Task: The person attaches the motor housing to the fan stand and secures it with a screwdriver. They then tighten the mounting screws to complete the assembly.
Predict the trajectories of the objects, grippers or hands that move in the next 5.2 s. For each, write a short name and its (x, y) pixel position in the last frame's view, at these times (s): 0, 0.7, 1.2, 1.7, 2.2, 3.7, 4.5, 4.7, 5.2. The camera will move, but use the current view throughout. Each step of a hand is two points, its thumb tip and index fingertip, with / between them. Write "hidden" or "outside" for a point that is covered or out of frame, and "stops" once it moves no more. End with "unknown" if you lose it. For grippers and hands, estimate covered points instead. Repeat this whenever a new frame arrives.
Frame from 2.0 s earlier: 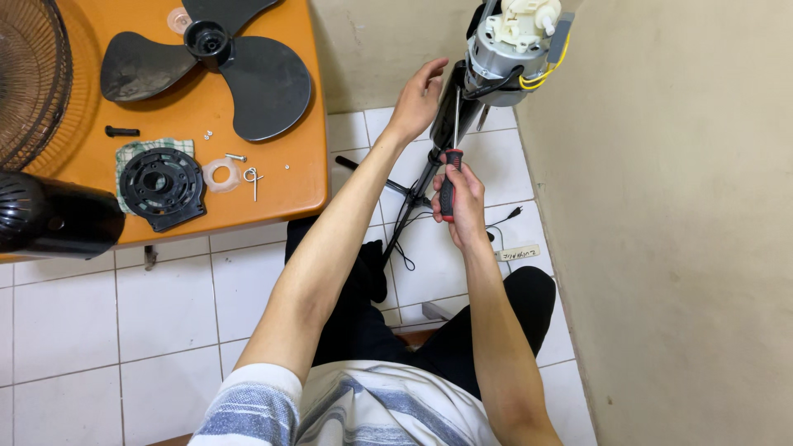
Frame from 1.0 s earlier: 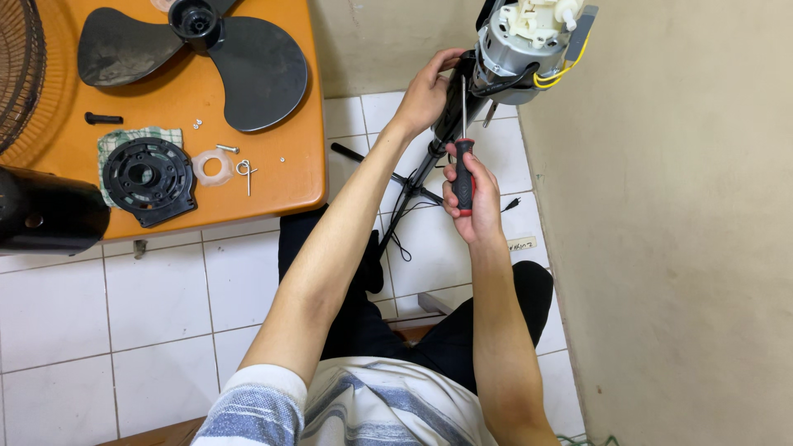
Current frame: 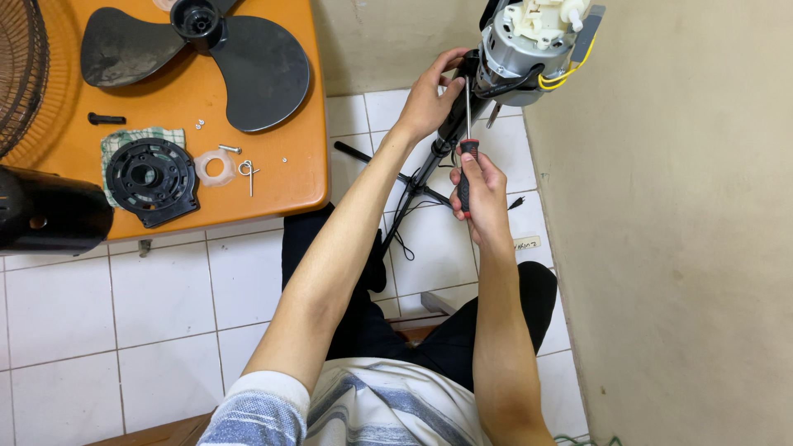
left hand: (463, 83)/(466, 49) (469, 80)/(468, 48) (462, 72)/(467, 47) (425, 142)/(429, 121) (453, 178)/(460, 163) (456, 209)/(449, 192) stops
right hand: (467, 154)/(455, 154) (482, 167)/(457, 146) (479, 166)/(463, 156) (489, 184)/(463, 159) (480, 182)/(466, 160) (475, 204)/(471, 188) (481, 204)/(469, 193) (480, 203)/(474, 194) (488, 204)/(477, 194)

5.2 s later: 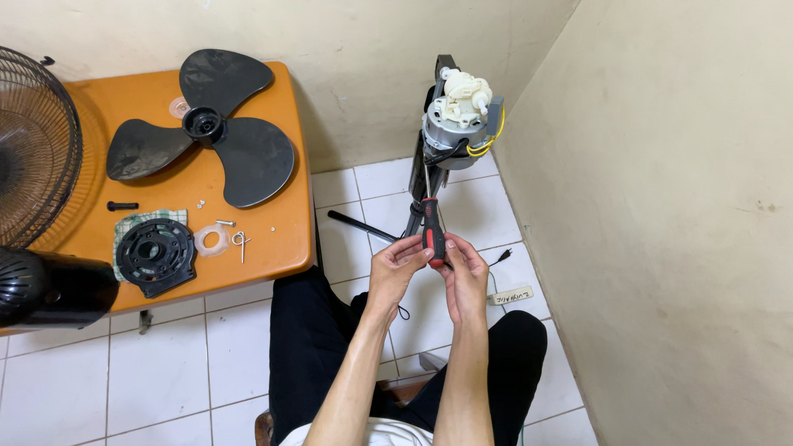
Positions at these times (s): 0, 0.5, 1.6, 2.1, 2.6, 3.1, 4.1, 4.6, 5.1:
left hand: (429, 253)/(423, 236) (431, 254)/(426, 236) (428, 257)/(419, 241) (427, 258)/(417, 242) (425, 254)/(418, 240) (430, 256)/(419, 241) (432, 258)/(420, 235) (428, 254)/(422, 234) (436, 151)/(426, 99)
right hand: (453, 243)/(445, 235) (448, 243)/(440, 237) (448, 249)/(440, 240) (447, 249)/(438, 242) (443, 251)/(433, 246) (445, 253)/(438, 241) (447, 253)/(436, 241) (444, 251)/(437, 242) (443, 250)/(425, 242)

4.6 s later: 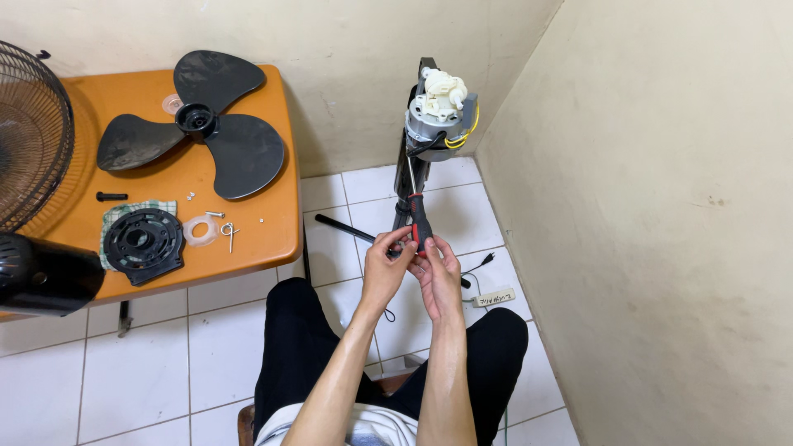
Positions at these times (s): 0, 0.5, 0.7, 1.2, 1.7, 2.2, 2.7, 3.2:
left hand: (415, 244)/(410, 226) (424, 142)/(415, 95) (428, 139)/(421, 95) (433, 139)/(424, 93) (456, 118)/(439, 62) (472, 107)/(452, 68) (463, 101)/(443, 59) (470, 110)/(449, 62)
right hand: (431, 242)/(424, 235) (430, 241)/(413, 234) (420, 237)/(402, 233) (419, 238)/(412, 226) (421, 227)/(405, 226) (426, 220)/(415, 224) (426, 215)/(414, 218) (423, 221)/(414, 221)

